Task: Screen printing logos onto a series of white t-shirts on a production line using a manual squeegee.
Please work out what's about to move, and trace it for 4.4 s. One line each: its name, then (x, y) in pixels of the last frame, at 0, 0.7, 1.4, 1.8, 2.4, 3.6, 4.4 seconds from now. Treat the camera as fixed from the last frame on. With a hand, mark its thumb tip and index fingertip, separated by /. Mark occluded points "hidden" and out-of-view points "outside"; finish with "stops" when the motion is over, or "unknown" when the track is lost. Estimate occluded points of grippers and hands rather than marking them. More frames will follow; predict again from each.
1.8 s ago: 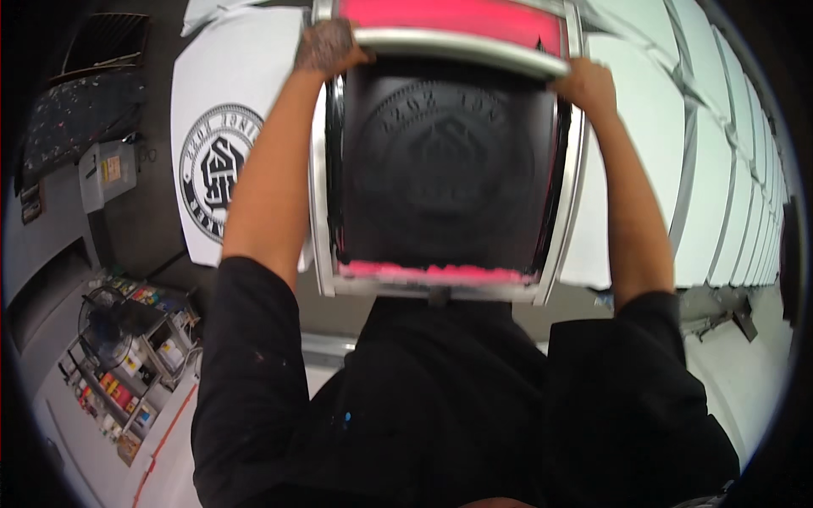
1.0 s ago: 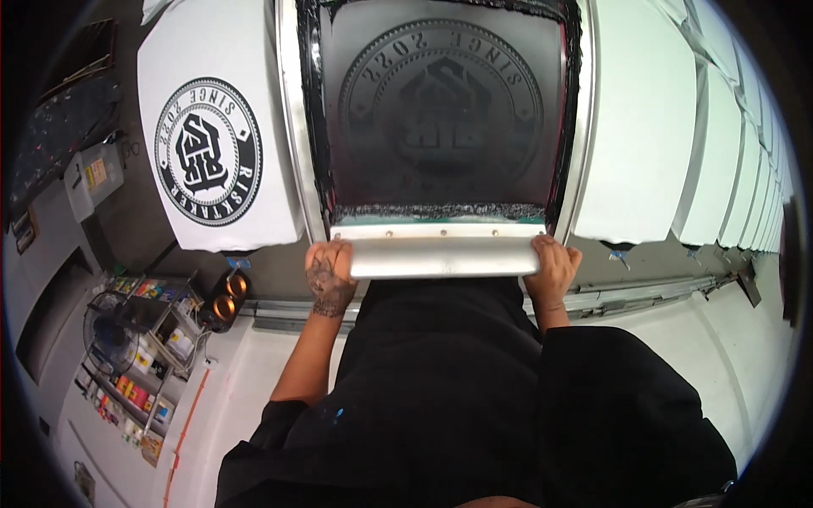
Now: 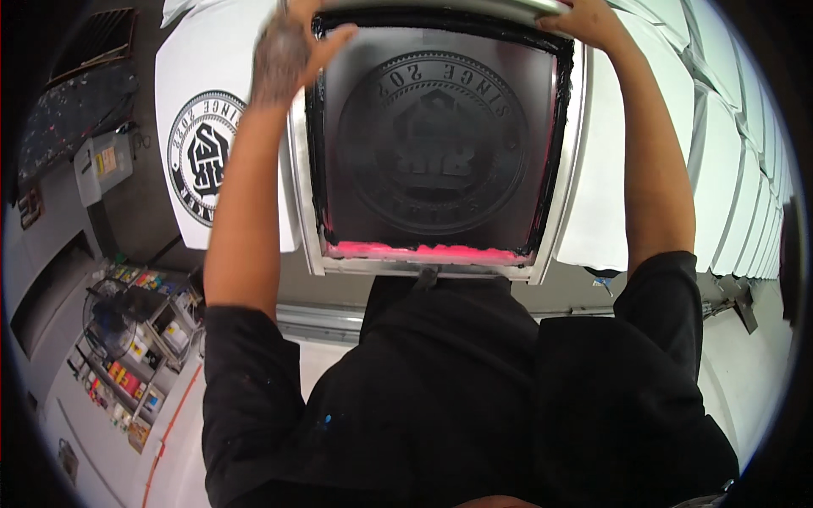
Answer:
aluminum-handled squeegee: (445, 4) (418, 86) (526, 91) (575, 139) (582, 133) (448, 83) (436, 245)
metal-framed printing screen: (436, 127) (435, 138) (431, 122) (455, 120) (455, 97) (447, 117) (444, 123)
left hand: (353, 46)/(333, 18) (438, 283)/(423, 286) (330, 207)/(317, 205) (312, 225)/(318, 231) (325, 184)/(327, 195) (434, 292)/(434, 283) (356, 248)/(347, 231)
right hand: (543, 24)/(551, 7) (502, 111)/(489, 90) (533, 159)/(545, 147) (585, 158)/(571, 158) (591, 148)/(579, 148) (497, 108)/(486, 85) (525, 263)/(525, 245)

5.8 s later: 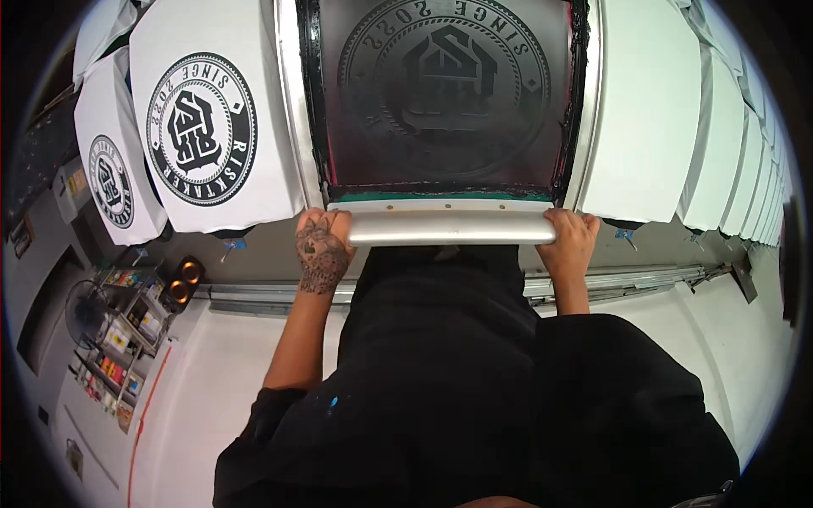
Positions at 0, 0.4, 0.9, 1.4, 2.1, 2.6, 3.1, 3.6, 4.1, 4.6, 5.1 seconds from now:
aluminum-handled squeegee: (448, 222) (454, 81) (450, 133) (447, 220) outside outside (443, 28) (461, 155) (458, 2) (454, 157) (449, 233)
left hand: (347, 234)/(345, 218) (327, 84)/(325, 61) (305, 138)/(301, 117) (350, 234)/(347, 216) outside (420, 195)/(413, 194) (460, 249)/(448, 250) (463, 230)/(448, 241) (427, 195)/(412, 198) (336, 176)/(321, 153) (353, 240)/(348, 228)
right hand: (544, 228)/(545, 217) (577, 111)/(575, 91) (584, 159)/(584, 135) (545, 223)/(549, 217) (566, 1)/outside outside (527, 51)/(510, 32) (522, 183)/(513, 157) (514, 27)/(503, 9) (584, 170)/(581, 145) (547, 234)/(546, 222)

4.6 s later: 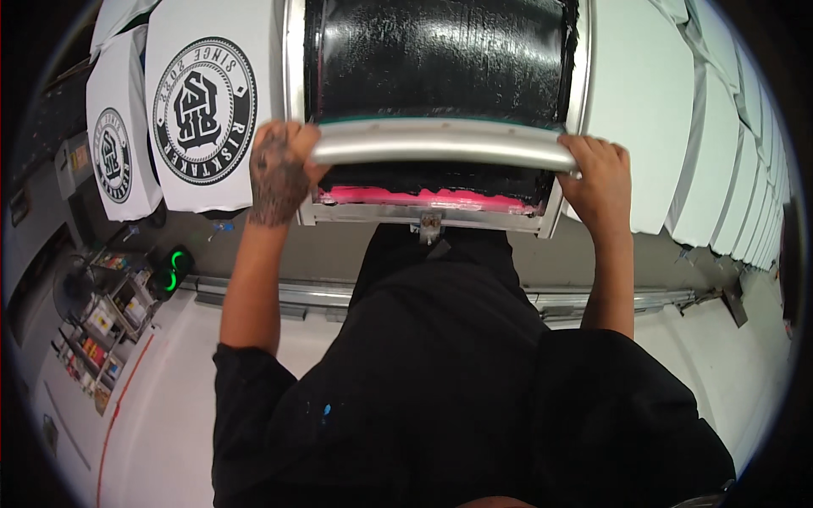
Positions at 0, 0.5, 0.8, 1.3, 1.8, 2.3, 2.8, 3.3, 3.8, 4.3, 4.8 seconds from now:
aluminum-handled squeegee: (442, 144) (435, 224) (435, 229) outside (436, 213) (449, 53) outside outside (438, 57) (461, 126) (551, 89)
metal-framed printing screen: (440, 70) (440, 70) (440, 70) (440, 70) (440, 70) (440, 70) (440, 70) (440, 70) (440, 79) (455, 54) (432, 70)
left hand: (329, 157)/(317, 133) (340, 225)/(336, 214) (340, 227)/(339, 216) outside (332, 220)/(334, 204) (325, 53)/(332, 32) outside (418, 254)/(407, 259) (443, 238)/(432, 235) (446, 211)/(422, 212) (289, 181)/(290, 193)
right hand: (570, 166)/(567, 140) (533, 233)/(533, 220) (532, 237)/(532, 231) (562, 16)/(574, 8) (539, 224)/(537, 214) (570, 86)/(568, 74) (570, 3)/outside outside (518, 92)/(509, 75) (518, 169)/(520, 144) (562, 109)/(553, 116)

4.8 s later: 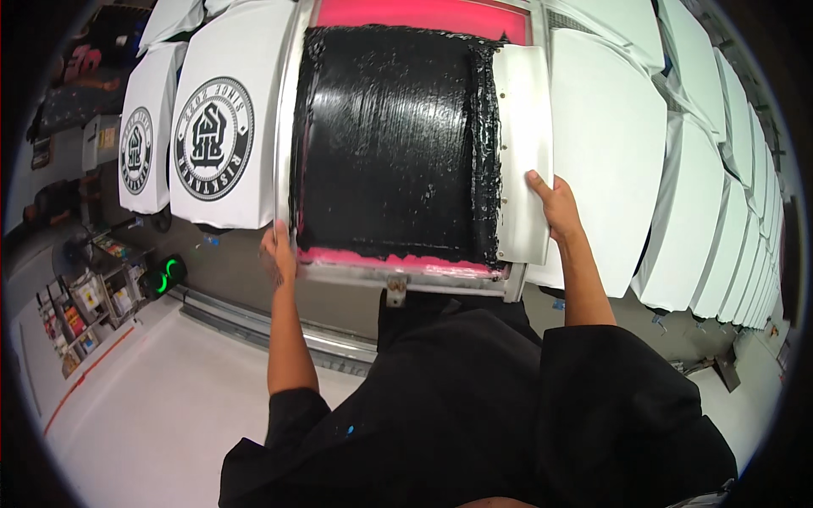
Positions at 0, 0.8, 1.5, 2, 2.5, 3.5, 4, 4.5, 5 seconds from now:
aluminum-handled squeegee: (523, 152) (552, 166) (445, 46) (410, 182) (403, 260) (439, 56) (398, 274) (421, 157) (437, 16)
metal-framed printing screen: (414, 133) (425, 130) (428, 141) (424, 150) (420, 140) stops
left hand: (280, 219)/(282, 232) (298, 208)/(299, 216) (405, 309)/(401, 299) (398, 306)/(401, 304) (344, 258)/(318, 230) (351, 51)/(347, 35) (318, 266)/(317, 248) (324, 149)/(324, 134) (343, 32)/(332, 6)
right hand: (531, 171)/(525, 180) (551, 183)/(544, 187) (480, 82)/(489, 70) (478, 213)/(463, 183) (454, 282)/(451, 258) (535, 95)/(549, 78) (493, 291)/(494, 278) (529, 185)/(528, 173) (533, 55)/(551, 45)

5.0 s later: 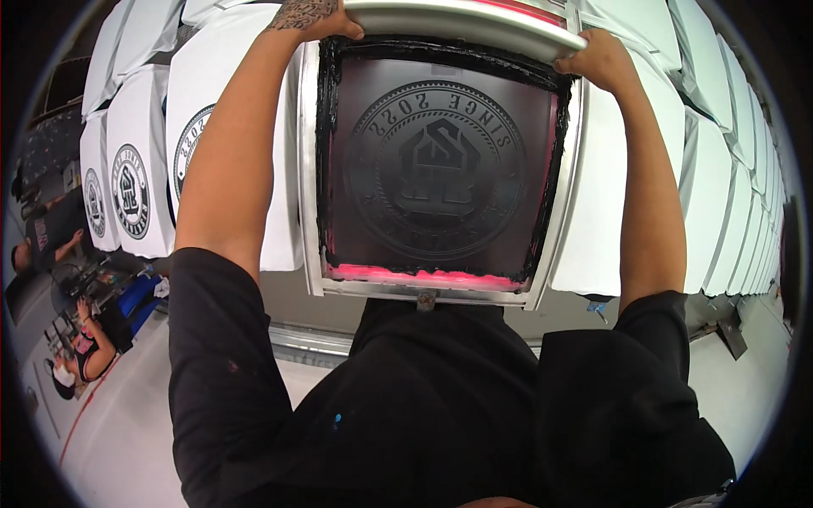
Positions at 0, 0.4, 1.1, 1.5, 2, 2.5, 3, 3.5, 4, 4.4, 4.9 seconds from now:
aluminum-handled squeegee: (464, 20) (468, 29) (440, 213) (451, 183) (452, 94) (438, 238) (431, 277) (449, 150) (442, 205) (427, 280) (453, 70)
metal-framed printing screen: (440, 150) (440, 150) (440, 136) (450, 130) (440, 145) stops
left hand: (360, 36)/(342, 5) (406, 200)/(404, 196) (439, 294)/(426, 298) (440, 291)/(426, 292) (384, 174)/(360, 150) (333, 239)/(330, 221) (346, 273)/(344, 261) (338, 145)/(343, 128) (334, 188)/(331, 178) (340, 280)/(343, 266) (359, 74)/(349, 57)
right hand: (561, 66)/(577, 53) (523, 40)/(529, 22) (496, 231)/(486, 211) (502, 216)/(498, 194) (494, 119)/(482, 100) (543, 252)/(542, 233) (517, 285)/(518, 274) (557, 179)/(555, 163) (555, 232)/(553, 210) (518, 287)/(519, 281) (557, 111)/(566, 94)

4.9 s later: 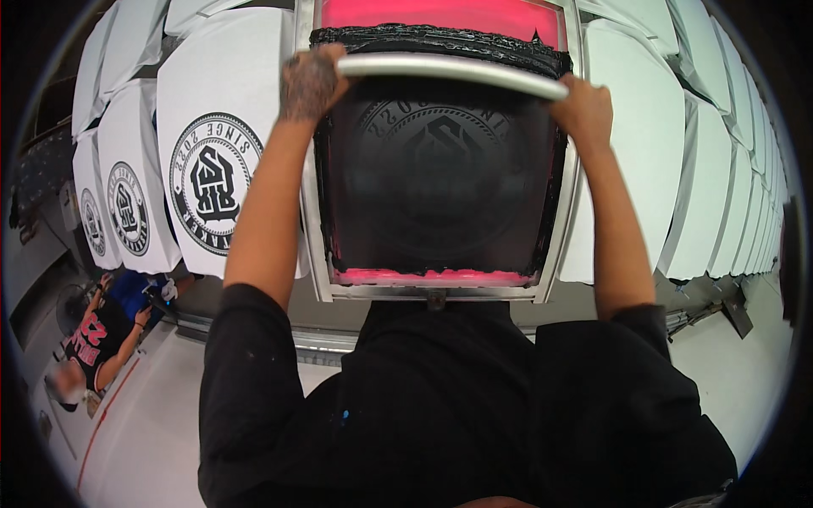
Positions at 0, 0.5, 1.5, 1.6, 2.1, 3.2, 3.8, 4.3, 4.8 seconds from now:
aluminum-handled squeegee: (451, 70) (452, 15) (443, 259) (442, 271) (569, 157) (582, 178) (578, 170) (459, 48) (450, 235)
metal-framed printing screen: (441, 150) (441, 150) (445, 131) (443, 136) (439, 139) (454, 136) (447, 136) (439, 139) (447, 135)
left hand: (356, 78)/(345, 61) (370, 44)/outside (452, 292)/(443, 288) (447, 292)/(437, 280) (309, 223)/(309, 237) (325, 234)/(324, 236) (332, 251)/(315, 243) (439, 305)/(434, 298) (439, 299)/(432, 295)
right hand: (557, 106)/(565, 89) (550, 54)/(559, 40) (493, 269)/(480, 253) (488, 290)/(476, 274) (573, 168)/(566, 168) (583, 193)/(576, 186) (576, 184)/(568, 180) (496, 69)/(494, 50) (506, 248)/(490, 227)

